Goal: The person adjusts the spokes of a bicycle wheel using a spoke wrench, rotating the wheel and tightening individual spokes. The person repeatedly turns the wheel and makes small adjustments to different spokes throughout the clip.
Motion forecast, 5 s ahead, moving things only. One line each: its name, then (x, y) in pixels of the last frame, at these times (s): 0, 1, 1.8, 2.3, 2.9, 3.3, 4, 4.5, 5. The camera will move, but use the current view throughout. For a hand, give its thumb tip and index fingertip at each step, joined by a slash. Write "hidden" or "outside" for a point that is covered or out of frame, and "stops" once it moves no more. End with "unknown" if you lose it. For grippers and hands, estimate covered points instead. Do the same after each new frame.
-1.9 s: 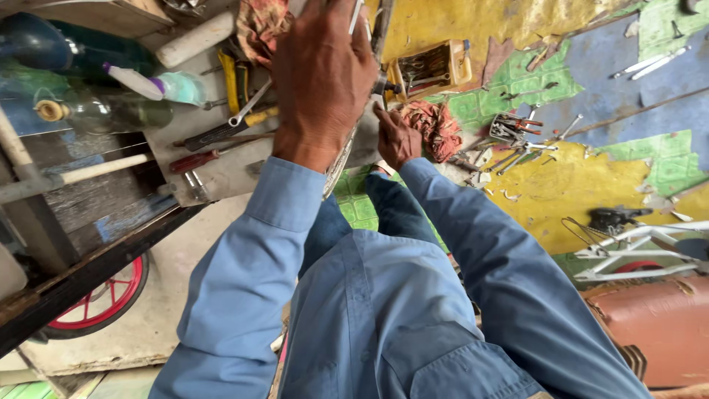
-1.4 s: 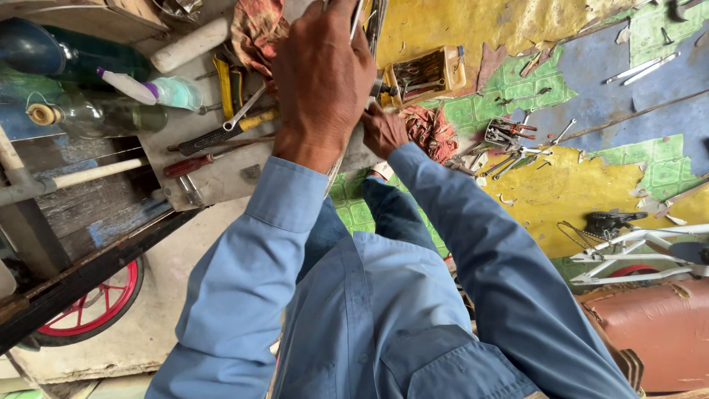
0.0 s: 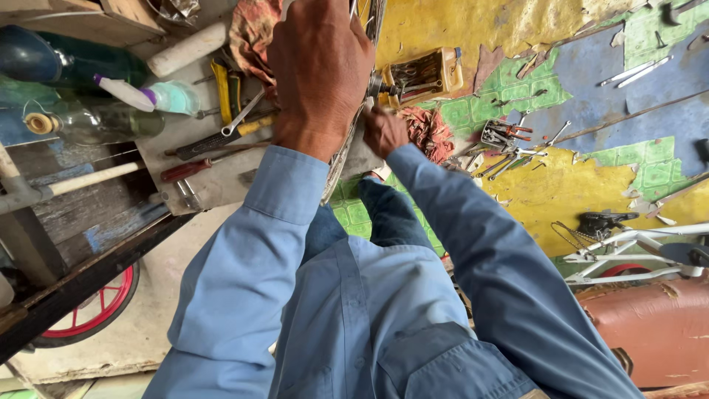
right hand: (363, 114)/(357, 105) (355, 107)/(356, 107) (352, 109)/(354, 109) (356, 105)/(357, 104) (353, 106)/(356, 106) (354, 108)/(355, 95) (352, 110)/(356, 110) (351, 109)/(354, 101) (347, 107)/(352, 107)

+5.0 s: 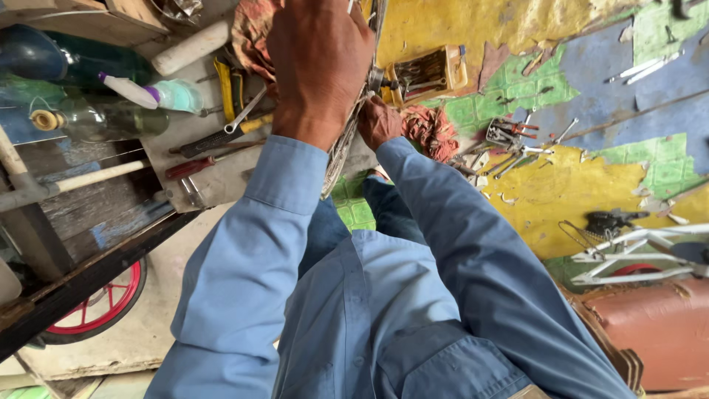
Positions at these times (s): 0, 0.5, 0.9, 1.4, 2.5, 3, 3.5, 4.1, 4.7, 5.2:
spoked bicycle wheel: (366, 81) (367, 80) (370, 82) (366, 85) (362, 103) (345, 109) (349, 98) (350, 90) (364, 89) (363, 92)
wooden-handled brush: (368, 99) (361, 114) (358, 118) (362, 109) hidden (356, 123) (360, 116) (357, 118) (363, 109) (363, 115)
left hand: outside outside (355, 4)/outside (349, 10)/outside (349, 75)/(341, 22) (316, 52)/outside (334, 33)/(330, 16) (330, 14)/outside (344, 19)/outside (345, 21)/outside
right hand: (350, 105)/(354, 104) (357, 113)/(350, 96) (360, 119)/(343, 101) (354, 115)/(349, 112) (350, 129)/(344, 117) (350, 128)/(340, 114) (357, 115)/(346, 101) (356, 119)/(342, 95) (348, 120)/(349, 119) (352, 120)/(348, 115)

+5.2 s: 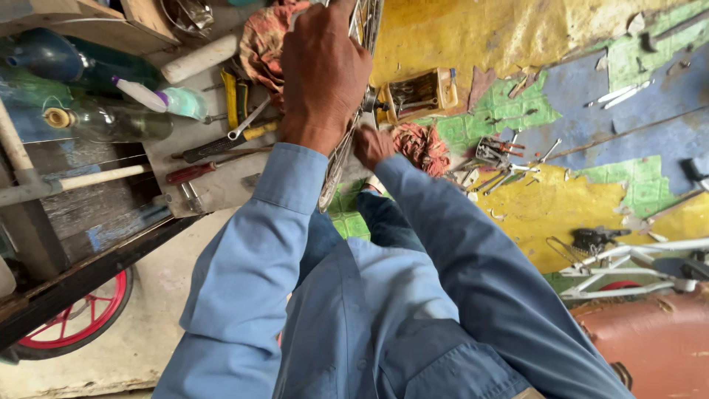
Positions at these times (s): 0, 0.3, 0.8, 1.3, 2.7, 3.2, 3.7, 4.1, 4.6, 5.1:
spoked bicycle wheel: (363, 101) (363, 104) (367, 104) (362, 104) (354, 104) (360, 103) (353, 100) (345, 99) (349, 100) (349, 104)
wooden-handled brush: (360, 127) (358, 131) (355, 138) (355, 134) (354, 134) (353, 139) (353, 146) (351, 148) (347, 146) (348, 143)
left hand: (349, 36)/outside (350, 34)/outside (356, 32)/outside (352, 35)/outside (334, 41)/(338, 1) (343, 38)/outside (331, 39)/outside (318, 37)/outside (324, 45)/outside (340, 46)/outside
right hand: (350, 132)/(346, 127) (345, 130)/(344, 128) (353, 132)/(346, 126) (351, 130)/(341, 119) (353, 135)/(343, 120) (349, 142)/(342, 132) (345, 141)/(333, 134) (350, 143)/(331, 124) (348, 156)/(331, 138) (347, 148)/(329, 133)

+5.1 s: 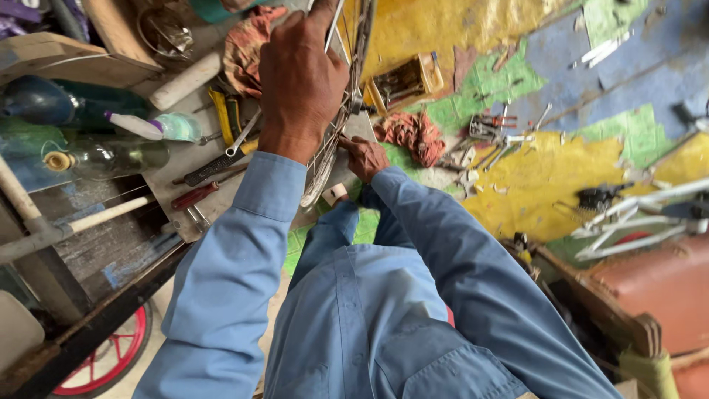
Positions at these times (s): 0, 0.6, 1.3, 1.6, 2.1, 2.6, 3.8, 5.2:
spoked bicycle wheel: (343, 102) (326, 103) (327, 102) (341, 101) (337, 102) (337, 102) (329, 103) (352, 105)
wooden-handled brush: (345, 142) (344, 142) (344, 143) (345, 146) (350, 152) (343, 161) (350, 161) (389, 27)
left hand: (326, 47)/outside (297, 41)/outside (294, 40)/outside (316, 50)/outside (308, 46)/outside (308, 47)/outside (295, 53)/outside unknown
right hand: (345, 147)/(325, 136) (340, 145)/(328, 134) (344, 143)/(329, 132) (346, 145)/(329, 129) (350, 162)/(337, 138) (343, 161)/(324, 137) (352, 152)/(344, 154) (364, 44)/(381, 42)

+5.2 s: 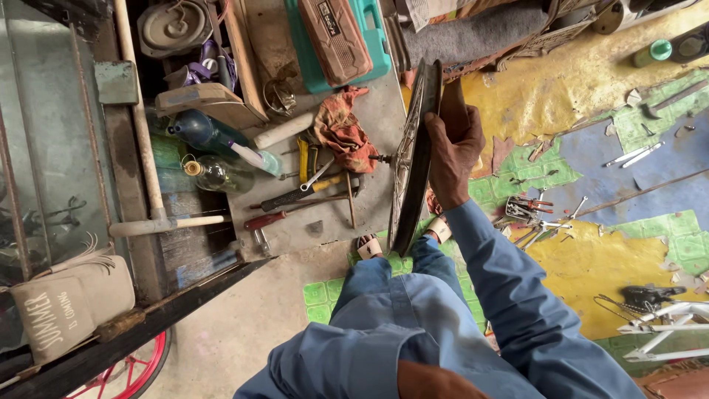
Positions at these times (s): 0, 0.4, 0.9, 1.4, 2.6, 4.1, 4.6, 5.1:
spoked bicycle wheel: (414, 158) (411, 160) (401, 155) (398, 141) (408, 149) (397, 142) stops
wooden-handled brush: (452, 105) (445, 110) (433, 135) (427, 177) (394, 190) (390, 187) (389, 182) (393, 195)
left hand: outside outside/(535, 341) (401, 108)/(397, 118) (391, 94)/(394, 104) (407, 101)/(401, 111) (381, 85)/(381, 84) (380, 88)/(382, 88) (378, 86)/(375, 84)
right hand: (432, 115)/(444, 115) (428, 120)/(439, 118) (448, 150)/(426, 136) (438, 187)/(426, 180) (394, 195)/(377, 180) (389, 186)/(375, 182) (393, 189)/(380, 183) (398, 191)/(382, 175)

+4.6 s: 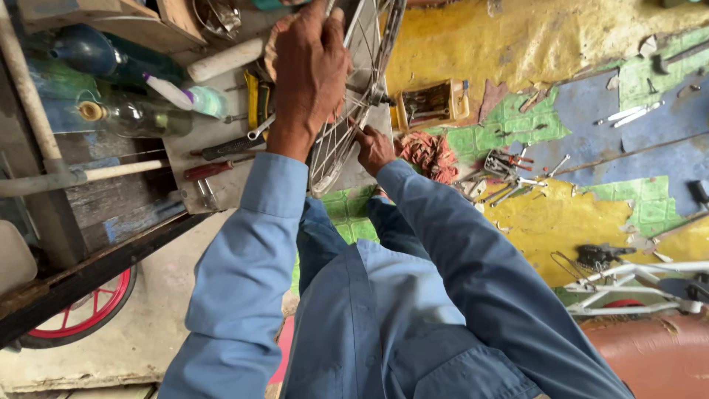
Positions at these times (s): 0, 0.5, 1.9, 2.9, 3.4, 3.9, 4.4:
wooden-handled brush: (358, 131) (361, 146) (364, 133) (365, 145) (364, 136) (362, 129) (364, 143)
left hand: (338, 15)/(342, 14) (336, 12)/(334, 8) (324, 19)/(326, 3) (331, 18)/(332, 4) (330, 29)/(331, 4) (314, 31)/outside (323, 29)/(327, 7)

